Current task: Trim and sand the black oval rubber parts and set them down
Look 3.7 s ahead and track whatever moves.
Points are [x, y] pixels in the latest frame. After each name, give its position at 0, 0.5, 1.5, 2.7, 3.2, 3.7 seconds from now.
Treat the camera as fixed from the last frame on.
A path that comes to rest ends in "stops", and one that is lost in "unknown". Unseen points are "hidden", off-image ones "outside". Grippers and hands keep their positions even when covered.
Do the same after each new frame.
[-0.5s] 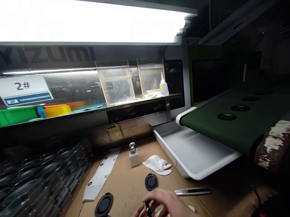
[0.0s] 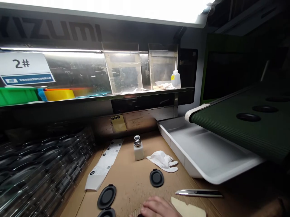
beige sanding pad: [189, 209] outside outside outside [178, 214] [158, 200]

